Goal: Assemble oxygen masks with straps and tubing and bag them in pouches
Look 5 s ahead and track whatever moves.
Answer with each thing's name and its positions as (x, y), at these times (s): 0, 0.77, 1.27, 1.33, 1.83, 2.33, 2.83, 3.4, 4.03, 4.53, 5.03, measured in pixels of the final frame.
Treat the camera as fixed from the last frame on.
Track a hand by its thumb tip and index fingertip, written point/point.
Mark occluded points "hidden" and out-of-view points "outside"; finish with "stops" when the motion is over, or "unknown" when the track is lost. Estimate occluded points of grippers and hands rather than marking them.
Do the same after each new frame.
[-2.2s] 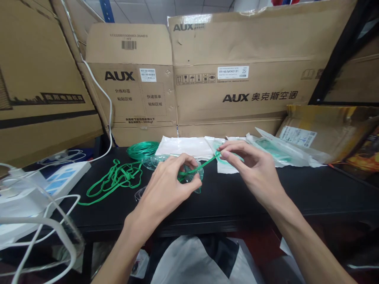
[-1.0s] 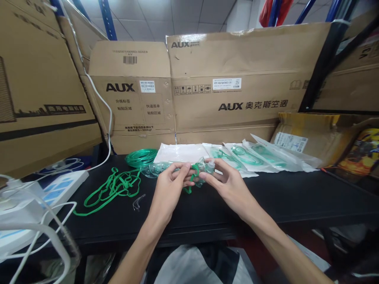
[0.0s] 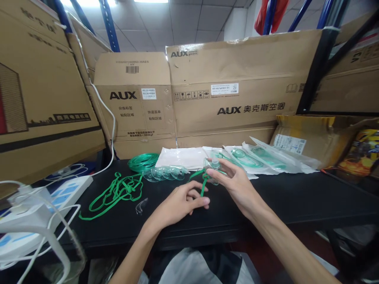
clear oxygen mask with green strap: (213, 171) (207, 192) (208, 192) (208, 192) (208, 192) (217, 188) (233, 185) hidden hidden (237, 191) (237, 191)
coil of green oxygen tubing: (144, 160) (146, 159) (145, 158) (145, 155) (128, 110) (156, 147) (193, 195) (191, 199) (191, 200) stops
left hand: (210, 199)/(208, 193) (149, 159)/(147, 159) (145, 153)/(143, 157) (143, 150)/(140, 153) (126, 107)/(124, 109) unknown
right hand: (209, 170)/(207, 159) (202, 202)/(199, 187) (202, 201)/(199, 186) (202, 201)/(199, 186) (203, 202)/(200, 185) (214, 196)/(210, 181) (231, 193)/(226, 178) (216, 192)/(211, 199) (211, 202)/(211, 209) (210, 200)/(212, 210) (202, 205)/(205, 209)

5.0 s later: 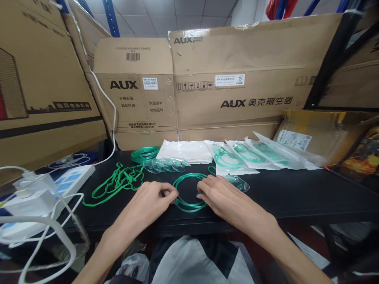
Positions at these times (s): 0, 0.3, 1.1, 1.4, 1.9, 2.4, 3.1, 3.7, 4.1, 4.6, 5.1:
clear oxygen mask with green strap: (237, 184) (237, 184) (232, 182) (222, 172) (217, 181) (214, 178) (214, 182) (214, 181) (215, 183) (213, 184) (217, 179)
coil of green oxygen tubing: (191, 192) (194, 195) (194, 194) (193, 194) (192, 194) (193, 197) (193, 199) (194, 198) stops
left hand: (172, 193)/(178, 198) (177, 203)/(182, 200) (195, 191)/(198, 189) (195, 182)/(198, 182) (199, 181)/(200, 184) (200, 178)/(201, 180) (201, 179)/(205, 176) (202, 177)/(204, 175) (199, 176)/(203, 179) (195, 179)/(197, 189) (202, 178)/(200, 189)
right hand: (202, 196)/(204, 200) (195, 200)/(197, 202) (227, 186)/(227, 173) (217, 178)/(215, 165) (209, 188)/(209, 177) (210, 181)/(207, 175) (211, 173)/(221, 191) (210, 175)/(221, 191) (211, 179)/(221, 192) (209, 181)/(218, 191) (211, 181)/(212, 178)

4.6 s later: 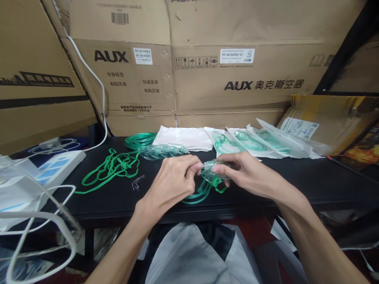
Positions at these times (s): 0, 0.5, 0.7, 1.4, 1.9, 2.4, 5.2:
clear oxygen mask with green strap: (216, 171) (220, 166) (219, 166) (219, 167) (216, 169) (218, 170) (216, 160)
coil of green oxygen tubing: (196, 189) (196, 188) (195, 187) (197, 188) (197, 188) (194, 187) (241, 221)
left hand: (194, 166)/(196, 177) (202, 165)/(200, 177) (202, 166)/(199, 180) (198, 165)/(205, 169) (197, 164)/(205, 164) (203, 170)/(205, 168) (213, 185)/(213, 186)
right hand: (211, 168)/(219, 179) (212, 168)/(212, 166) (214, 168)/(210, 165) (214, 163)/(220, 172) (211, 163)/(221, 177) (213, 170)/(212, 167) (248, 282)/(230, 252)

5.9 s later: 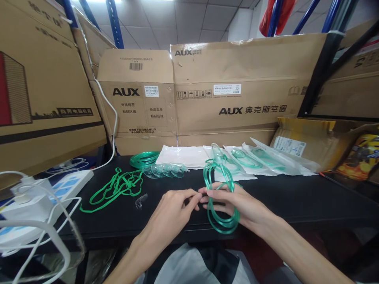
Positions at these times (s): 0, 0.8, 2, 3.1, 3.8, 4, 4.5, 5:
clear oxygen mask with green strap: (219, 157) (201, 167) (229, 158) (245, 161) (229, 191) (226, 197) (225, 206) (222, 201)
coil of green oxygen tubing: (221, 199) (229, 203) (236, 195) (275, 225) (257, 246) (253, 248) (262, 249) (254, 244)
white and clear pouch: (181, 156) (181, 156) (183, 155) (204, 182) (204, 183) (204, 184) (204, 181) (199, 182)
left hand: (199, 193)/(199, 207) (213, 196)/(215, 202) (207, 155)/(203, 157) (208, 220)/(205, 212) (211, 188)/(207, 199) (210, 187)/(210, 195) (217, 196)/(224, 192) (224, 201)/(233, 195)
right hand: (209, 192)/(205, 193) (213, 207)/(213, 202) (233, 183)/(234, 184) (264, 212)/(266, 213) (254, 249)/(262, 255) (247, 248)/(256, 256) (255, 247)/(259, 246) (234, 230)/(238, 228)

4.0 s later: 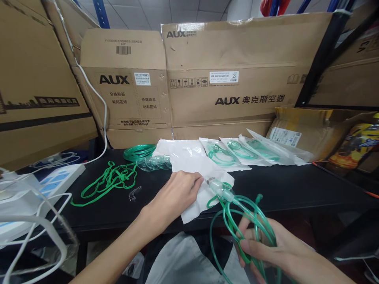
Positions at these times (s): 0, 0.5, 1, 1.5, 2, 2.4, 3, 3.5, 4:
clear oxygen mask with green strap: (219, 188) (218, 196) (216, 192) (207, 184) (201, 185) (197, 185) (194, 184) (188, 182) (186, 182)
coil of green oxygen tubing: (244, 235) (252, 236) (245, 232) (239, 233) (239, 239) (242, 229) (237, 222) (225, 213) (222, 194)
white and clear pouch: (197, 175) (196, 172) (190, 173) (183, 181) (181, 185) (180, 183) (186, 182) (186, 184) (190, 184)
left hand: (204, 178)/(204, 186) (210, 187)/(218, 183) (217, 191)/(226, 186) (219, 197)/(231, 188) (221, 196)/(231, 193) (221, 195)/(233, 192) (221, 194)/(234, 194) (224, 195)/(234, 192) (232, 198)/(242, 194)
right hand: (238, 236)/(246, 243) (246, 235)/(250, 234) (227, 219)/(230, 217) (217, 210)/(218, 215) (216, 238)/(214, 228) (223, 220)/(213, 198) (221, 203)/(212, 196) (232, 214)/(222, 204) (228, 210)/(229, 189)

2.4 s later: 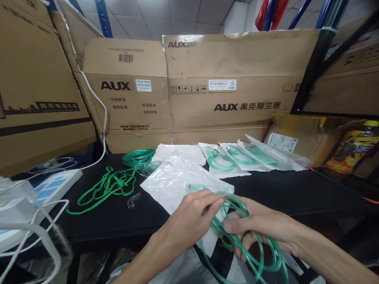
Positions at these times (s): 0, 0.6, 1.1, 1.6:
clear oxygen mask with green strap: (198, 191) (195, 190) (188, 188) (187, 188)
coil of green oxygen tubing: (244, 237) (239, 230) (227, 220) (223, 201)
white and clear pouch: (182, 189) (188, 189) (190, 191) (193, 192)
left hand: (222, 201)/(234, 199) (222, 201)/(235, 200) (225, 201)/(235, 198) (234, 205)/(243, 200)
right hand: (225, 227)/(214, 205) (223, 210)/(213, 202) (234, 221)/(223, 210) (230, 217)/(230, 195)

